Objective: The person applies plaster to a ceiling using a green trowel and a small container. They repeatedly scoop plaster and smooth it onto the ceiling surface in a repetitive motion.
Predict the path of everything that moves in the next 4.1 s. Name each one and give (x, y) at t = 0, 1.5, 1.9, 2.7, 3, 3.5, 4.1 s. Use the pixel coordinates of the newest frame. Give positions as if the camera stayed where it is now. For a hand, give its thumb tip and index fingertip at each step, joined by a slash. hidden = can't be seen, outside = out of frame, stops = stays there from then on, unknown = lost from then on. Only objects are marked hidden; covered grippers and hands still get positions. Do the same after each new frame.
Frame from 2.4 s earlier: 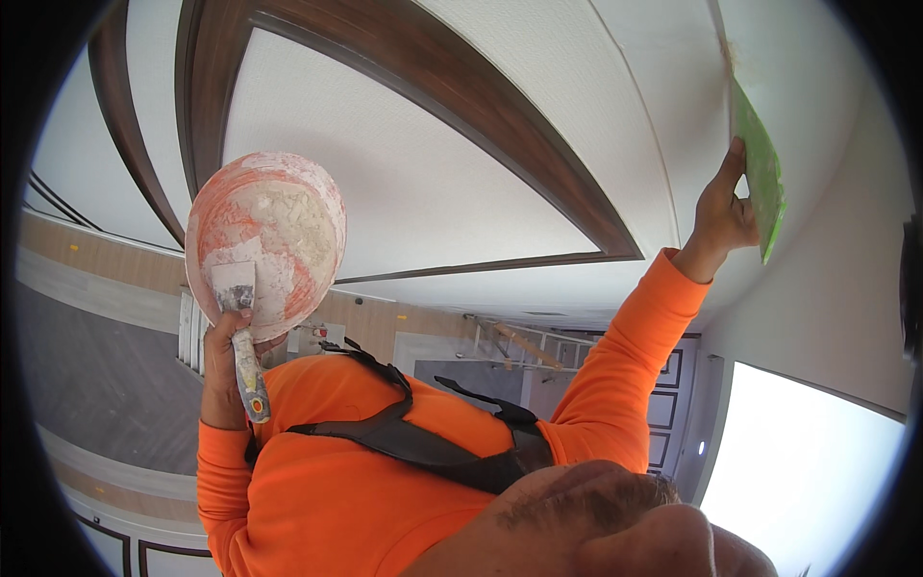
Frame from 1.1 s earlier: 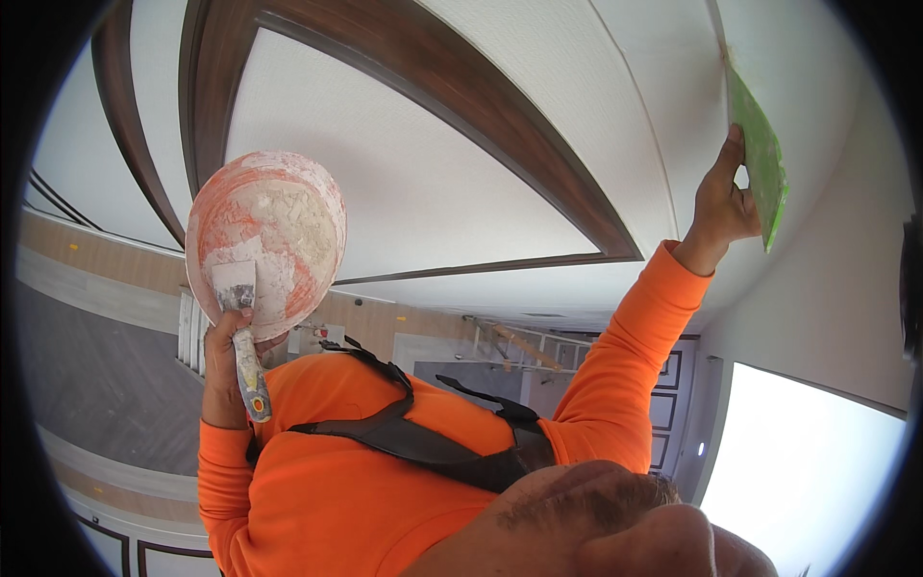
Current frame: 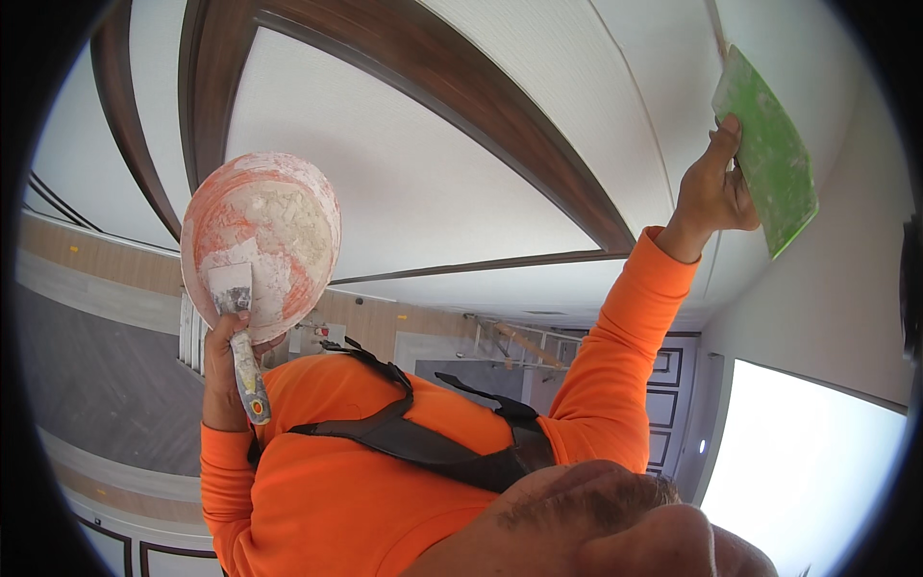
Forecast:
green plastic trowel: (772, 151) (766, 155) (765, 163) (767, 169) (773, 142) (762, 119) (772, 139)
right hand: (730, 116)/(740, 130) (726, 120)/(735, 128) (726, 128)/(733, 135) (732, 134)/(731, 140) (735, 120)/(722, 123) (736, 111)/(732, 108) (739, 117)/(726, 122)

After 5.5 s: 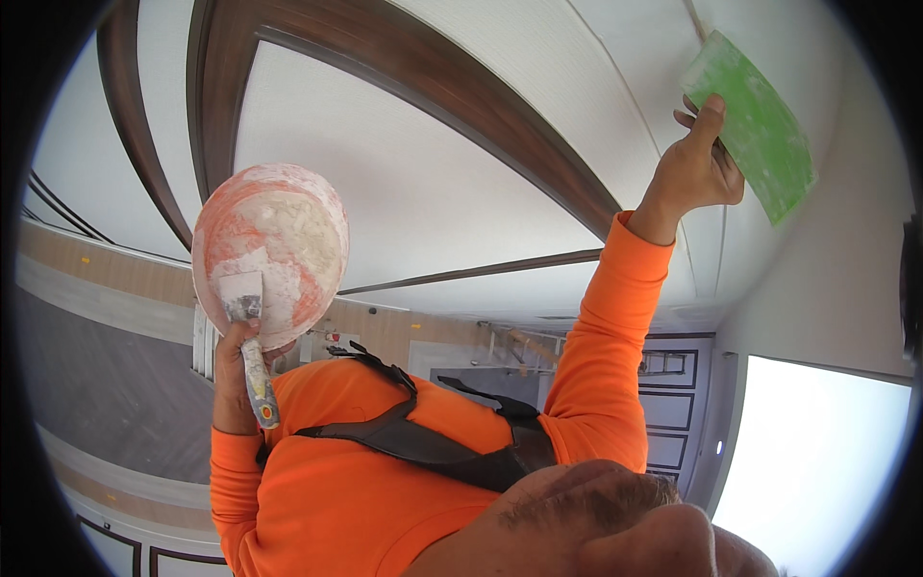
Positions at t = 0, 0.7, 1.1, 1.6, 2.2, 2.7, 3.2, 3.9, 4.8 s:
green plastic trowel: (754, 127) (756, 149) (750, 148) (752, 146) (756, 145) (732, 160) (407, 239) (438, 249) (370, 279)
round red plaster container: (270, 257) (270, 258) (269, 258) (267, 259) (266, 257) (269, 255) (281, 247) (284, 240) (275, 249)
right hand: (717, 99)/(712, 98) (723, 119)/(715, 120) (715, 117)/(710, 119) (719, 117)/(709, 115) (720, 112)/(710, 114) (695, 131)/(686, 131) (398, 256)/(389, 254) (429, 266)/(422, 260) (380, 267)/(370, 248)

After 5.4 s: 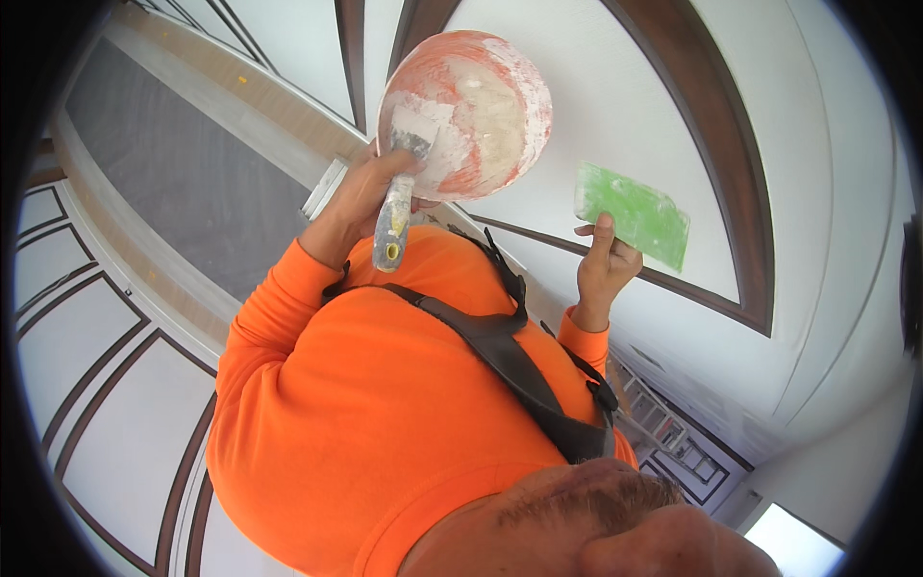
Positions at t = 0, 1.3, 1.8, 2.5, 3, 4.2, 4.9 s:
green plastic trowel: (633, 215) (771, 268) (872, 297) (885, 225) (887, 225) (893, 219) (891, 209)
round red plaster container: (464, 115) (455, 137) stops
putty knife with gray and yellow handle: (402, 185) (386, 198) stops
left hand: (418, 157)/(429, 142) (402, 169)/(412, 157) stops
right hand: (600, 215)/(609, 204) (753, 226)/(781, 234) (883, 246)/(894, 245) (877, 210)/(896, 207) (880, 208)/(898, 202) unknown

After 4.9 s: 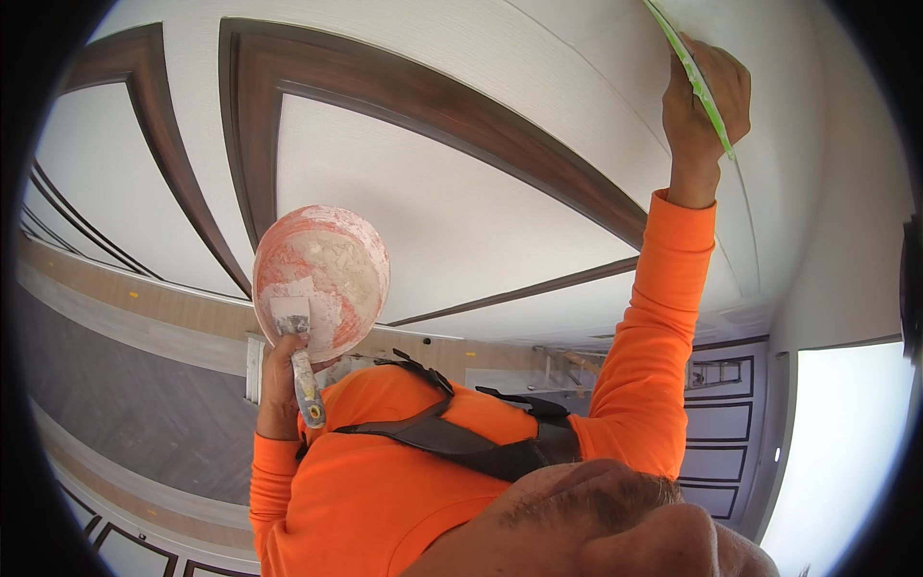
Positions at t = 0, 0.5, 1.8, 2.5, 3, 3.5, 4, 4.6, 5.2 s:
green plastic trowel: (695, 78) (688, 70) (666, 163) (527, 246) (407, 315) hidden hidden hidden hidden
round red plaster container: (320, 284) (320, 285) (324, 283) (314, 286) (293, 302) (306, 314) (279, 312) (274, 297) (264, 287)
putty knife with gray and yellow handle: (300, 361) (300, 359) (294, 358) (288, 364) (266, 379) (259, 368) (233, 354) (242, 346) (244, 340)
left hand: (298, 337)/(302, 313) (300, 337)/(304, 316) (297, 335)/(309, 323) (294, 336)/(296, 312) (267, 355)/(271, 341) (270, 350)/(273, 334) (244, 343)/(251, 330) (249, 332)/(257, 330) (249, 328)/(257, 308)
right hand: (679, 48)/(679, 36) (673, 43)/(674, 28) (660, 123)/(669, 112) (505, 216)/(510, 208) (402, 318)/(400, 315) (340, 367)/(328, 354) (327, 347)/(328, 341) (321, 338)/(323, 335) (314, 335)/(315, 332)

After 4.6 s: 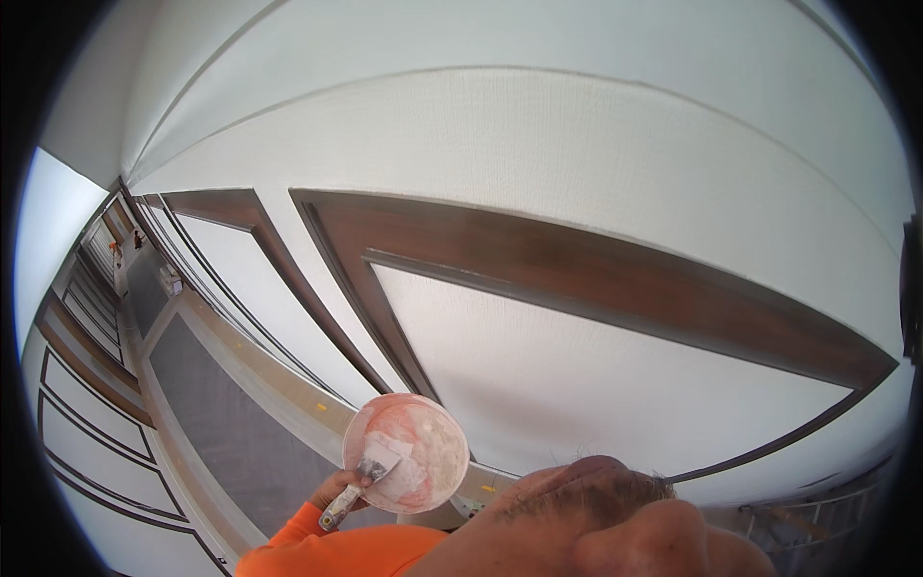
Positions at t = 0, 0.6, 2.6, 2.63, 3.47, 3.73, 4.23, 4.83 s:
green plastic trowel: hidden hidden (777, 44) (759, 30) outside outside (744, 2) (758, 3)
round red plaster container: (405, 453) (406, 440) (435, 441) stops
putty knife with gray and yellow handle: (358, 486) (373, 482) (399, 483) stops
left hand: (369, 477)/(380, 478) (379, 473)/(398, 458) (403, 471)/(422, 455) stops
right hand: (483, 497)/(487, 494) (476, 493)/(479, 490) (694, 61)/(709, 63) (689, 54)/(707, 52) outside (672, 1)/outside (678, 10)/(688, 2) (672, 11)/(693, 12)

